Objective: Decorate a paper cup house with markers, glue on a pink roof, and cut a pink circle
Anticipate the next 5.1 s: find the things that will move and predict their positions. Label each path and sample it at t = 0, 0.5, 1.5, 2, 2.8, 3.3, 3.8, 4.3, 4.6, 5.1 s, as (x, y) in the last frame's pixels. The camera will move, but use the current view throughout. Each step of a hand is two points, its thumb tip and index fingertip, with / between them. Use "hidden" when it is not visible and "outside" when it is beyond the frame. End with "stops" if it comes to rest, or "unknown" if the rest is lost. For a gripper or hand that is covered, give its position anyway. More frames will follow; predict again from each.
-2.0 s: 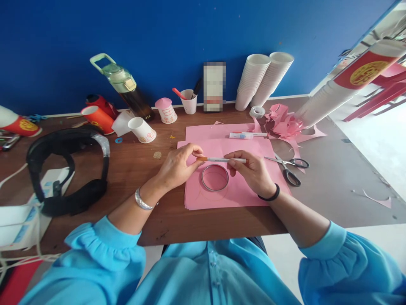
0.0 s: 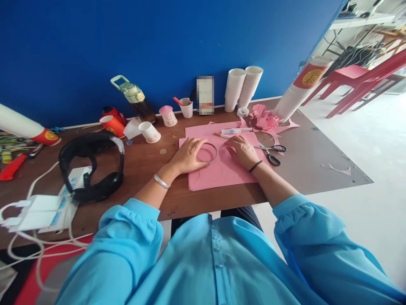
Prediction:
white marker with orange cap: (224, 136) (224, 136) (224, 136) (224, 136) (224, 136) (224, 136) (227, 142) (237, 129) (242, 128) (242, 128)
thin tape ring: (206, 152) (174, 151) (177, 150) stops
pink sheet with traced circle: (221, 163) (221, 163) (221, 163) (223, 158) (223, 158) (226, 161) (209, 161) (201, 154) (172, 127) (194, 142)
left hand: (206, 162)/(207, 141) (178, 158)/(174, 145) (180, 158)/(176, 144) (194, 183)/(193, 182) (201, 177)/(203, 181) (210, 158)/(220, 166) (193, 160)/(195, 162) (169, 154)/(174, 151) (154, 130)/(166, 129) (182, 141)/(187, 144)
right hand: (228, 147)/(224, 146) (235, 178)/(235, 182) (233, 182)/(231, 189) (232, 183)/(231, 187) (227, 177)/(224, 179) (223, 192)/(222, 189) (236, 151)/(235, 153) (247, 132)/(246, 134) (267, 140)/(265, 142) (278, 157)/(274, 147)

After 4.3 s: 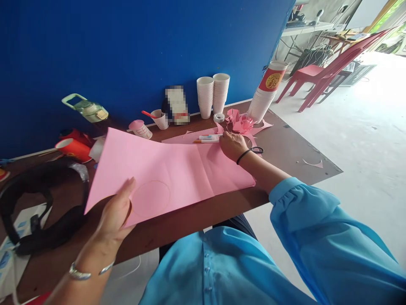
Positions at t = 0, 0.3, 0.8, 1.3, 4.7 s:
pink sheet with traced circle: (174, 172) (128, 152) (169, 158) (184, 164) (185, 161)
black-handled scissors: (255, 151) (255, 151) (249, 154) (251, 154) (204, 204)
left hand: (138, 177)/(146, 172) (109, 157)/(126, 152) (155, 159)/(163, 160) (169, 164)/(170, 175) (177, 187)/(184, 177)
right hand: (224, 139)/(224, 141) (244, 145)/(243, 146) (257, 159)/(252, 150) (260, 157)/(252, 151) (209, 208)/(199, 207)

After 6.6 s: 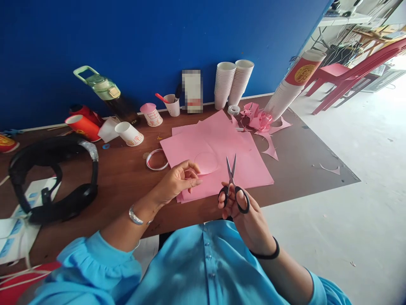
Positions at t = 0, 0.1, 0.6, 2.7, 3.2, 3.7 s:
pink sheet with traced circle: (206, 147) (206, 146) (209, 147) (159, 146) (162, 164) (164, 168)
black-handled scissors: (232, 186) (233, 186) (237, 188) (222, 211) (217, 196) (217, 196)
left hand: (204, 179)/(196, 183) (201, 187)/(191, 192) (197, 174)/(198, 179) (192, 181)/(182, 151) (183, 167)/(185, 164) (185, 174)/(182, 168)
right hand: (238, 190)/(224, 185) (239, 190)/(225, 185) (242, 193)/(228, 186) (222, 226)/(209, 204) (216, 205)/(204, 195) (215, 204)/(205, 199)

